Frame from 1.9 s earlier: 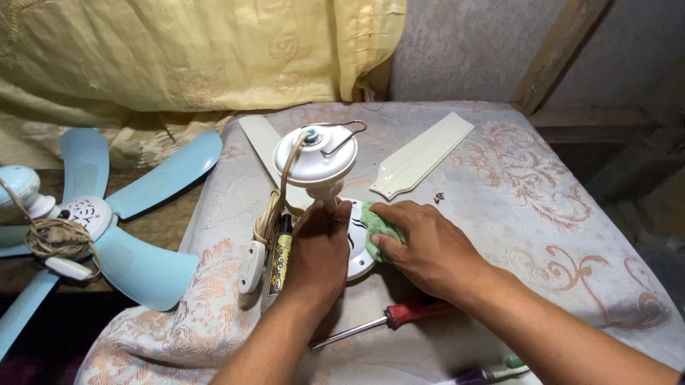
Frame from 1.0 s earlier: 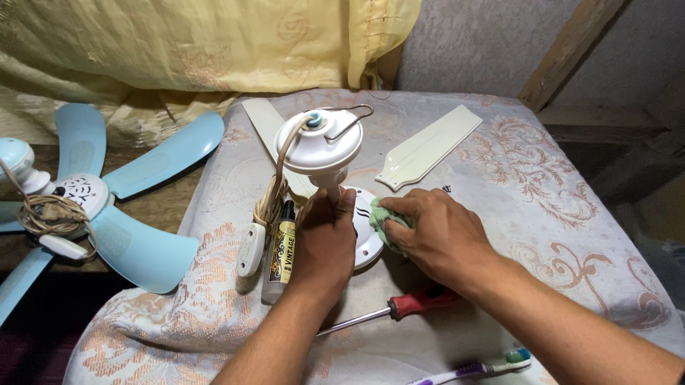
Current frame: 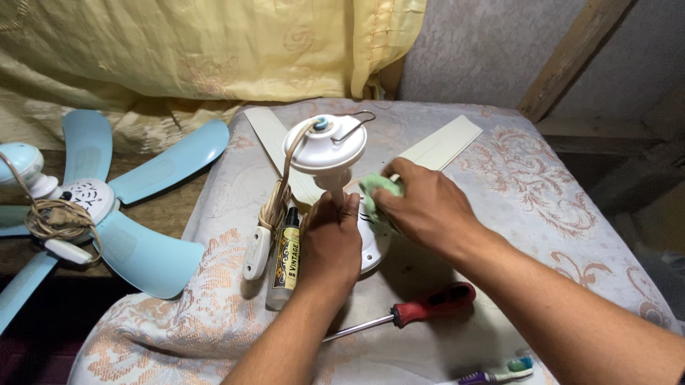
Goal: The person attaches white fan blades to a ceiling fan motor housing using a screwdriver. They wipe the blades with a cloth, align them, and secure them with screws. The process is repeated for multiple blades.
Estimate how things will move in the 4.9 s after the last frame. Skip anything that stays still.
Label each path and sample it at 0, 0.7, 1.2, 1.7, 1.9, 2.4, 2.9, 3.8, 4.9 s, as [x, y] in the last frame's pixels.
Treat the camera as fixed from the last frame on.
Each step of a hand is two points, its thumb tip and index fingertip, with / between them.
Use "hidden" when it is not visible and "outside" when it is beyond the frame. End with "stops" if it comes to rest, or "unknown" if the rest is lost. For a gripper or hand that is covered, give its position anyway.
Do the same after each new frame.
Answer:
green cloth: [379, 195] [374, 229] [457, 240] [477, 237] [491, 268] stops
white fan blade: [441, 147] [441, 147] [441, 147] [441, 147] [441, 147] [440, 149] [445, 143] [451, 133] [578, 211]
left hand: [354, 193]/[345, 201] [347, 195]/[343, 200] [348, 201]/[347, 217] [350, 196]/[341, 201] [350, 199]/[343, 202] [351, 196]/[347, 201] [352, 196]/[349, 202] [354, 198]/[350, 205] [348, 199]/[342, 207]
right hand: [379, 191]/[389, 185] [365, 242]/[369, 216] [453, 246]/[453, 229] [469, 253]/[478, 225] [452, 215]/[479, 201] [415, 170]/[421, 153] [394, 161]/[406, 160] [471, 150]/[483, 126] [486, 224]/[485, 226]

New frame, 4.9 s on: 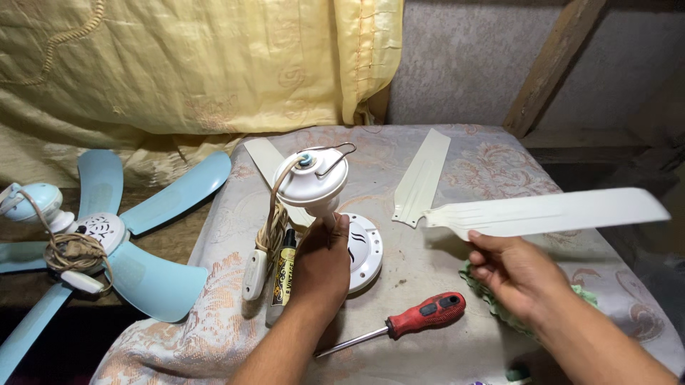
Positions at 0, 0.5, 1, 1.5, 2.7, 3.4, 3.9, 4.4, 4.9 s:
white fan blade: [546, 214] [487, 226] [477, 234] [488, 229] [503, 235] [485, 238] [489, 237] [492, 225] [497, 239]
white ceiling fan motor housing: [326, 216] [329, 213] [332, 211] [348, 205] stops
left hand: [341, 216]/[337, 225] [345, 214]/[339, 223] [350, 215]/[344, 220] [359, 218]/[353, 224] [359, 217]/[354, 226] [361, 220]/[356, 227] [361, 228]/[355, 226] stops
right hand: [473, 233]/[473, 236] [438, 251]/[440, 254] [437, 254]/[436, 274] [415, 277]/[407, 229] [414, 272]/[411, 225] [397, 273]/[393, 223] [397, 260]/[403, 220] [414, 249]/[418, 227] [402, 271]/[415, 229]

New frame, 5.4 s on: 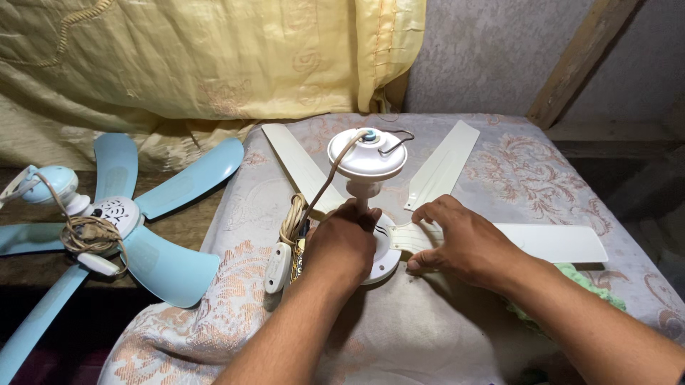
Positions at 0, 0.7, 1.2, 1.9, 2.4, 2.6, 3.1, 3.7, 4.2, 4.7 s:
green cloth: [573, 287] [573, 287] [573, 287] [573, 287] [534, 301] [559, 315] [570, 214] [505, 182] stops
white fan blade: [507, 242] [501, 239] [492, 245] stops
left hand: [373, 218]/[367, 221] [372, 223]/[367, 218] [374, 219]/[370, 220] [373, 219]/[370, 220] [373, 217]/[367, 222] [374, 217]/[367, 223] [373, 217]/[368, 224] [373, 217]/[366, 221] [369, 223]/[364, 223] [365, 230]/[368, 220]
right hand: [403, 271]/[419, 225] [404, 271]/[411, 224] [457, 202]/[451, 198] [475, 276]/[484, 285] [520, 297]/[540, 282] [544, 289]/[543, 282] [565, 186]/[551, 187] [514, 197]/[510, 196] [394, 261]/[397, 227] [394, 266]/[395, 233]

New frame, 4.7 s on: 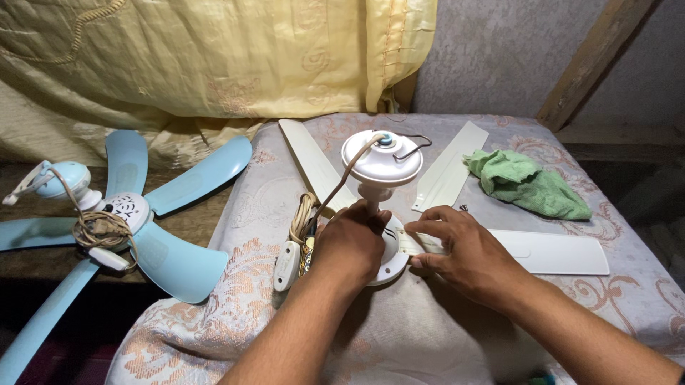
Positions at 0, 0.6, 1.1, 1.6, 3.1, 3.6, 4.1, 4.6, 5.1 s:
small dark screw: hidden hidden [467, 205] [468, 211] [401, 229] [399, 227] [399, 229] [405, 234] [405, 234]
left hand: [374, 228]/[378, 218] [382, 219]/[377, 215] [380, 224]/[379, 212] [376, 228]/[384, 215] [383, 217]/[374, 214] [385, 215]/[374, 212] [378, 222]/[385, 218] [382, 213]/[371, 219] [381, 244]/[374, 242]
right hand: [404, 265]/[405, 231] [449, 211]/[446, 203] [470, 212]/[467, 207] [469, 212]/[475, 217] [404, 228]/[405, 228] [404, 226]/[405, 229] [402, 230]/[405, 231] [425, 213]/[415, 213] [428, 275]/[423, 283]

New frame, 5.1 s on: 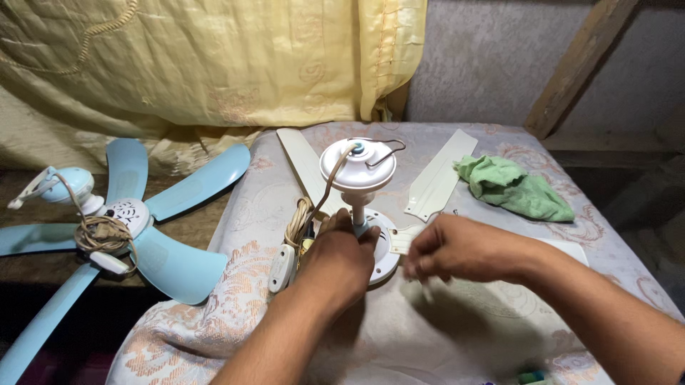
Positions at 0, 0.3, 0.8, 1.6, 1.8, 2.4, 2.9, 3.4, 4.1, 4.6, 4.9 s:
red-handled screwdriver: hidden hidden hidden [458, 159] [459, 157] [439, 178] [439, 182] [429, 185] [438, 183] stops
left hand: [371, 241]/[364, 240] [372, 238]/[351, 238] [371, 246]/[354, 259] [362, 242]/[348, 246] [360, 244]/[351, 249] [377, 251]/[359, 259] [380, 252]/[362, 258] [392, 222]/[374, 238] [396, 224]/[378, 243] stops
right hand: [414, 269]/[410, 277] outside outside [504, 92]/[472, 132] [506, 89]/[480, 122] [466, 122]/[447, 156] [462, 128]/[448, 159] [454, 134]/[436, 161] [466, 128]/[446, 160] [464, 138]/[446, 161] [469, 132]/[447, 157]

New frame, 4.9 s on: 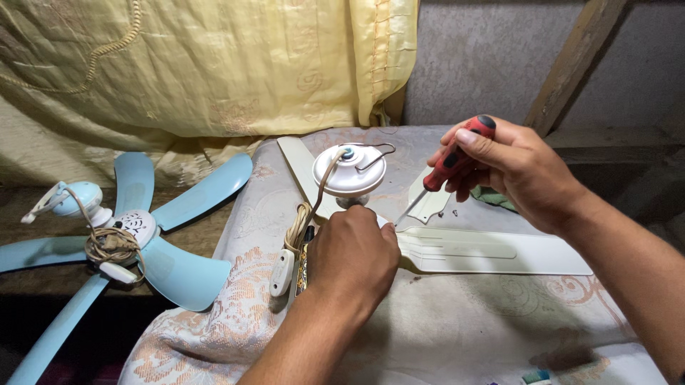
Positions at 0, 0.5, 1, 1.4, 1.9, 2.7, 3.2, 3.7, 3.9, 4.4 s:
red-handled screwdriver: [435, 181] [432, 185] [429, 187] [430, 187] [420, 187] [410, 184] [415, 188] [409, 184] [425, 155] [413, 172]
left hand: [393, 226]/[376, 247] [392, 225]/[375, 245] [393, 226]/[376, 247] [393, 226]/[376, 247] [388, 218]/[386, 229] [387, 225]/[390, 216] [398, 221]/[398, 200] [400, 210]/[407, 210] [431, 164]/[442, 194] [437, 126]/[414, 126]
right hand: [460, 131]/[441, 157] [460, 133]/[440, 160] [458, 136]/[439, 154] [458, 136]/[439, 153] [418, 162]/[424, 157] [414, 167]/[405, 151] [407, 165]/[408, 148] [414, 168]/[412, 156] [414, 164]/[411, 159] [420, 172]/[407, 156]

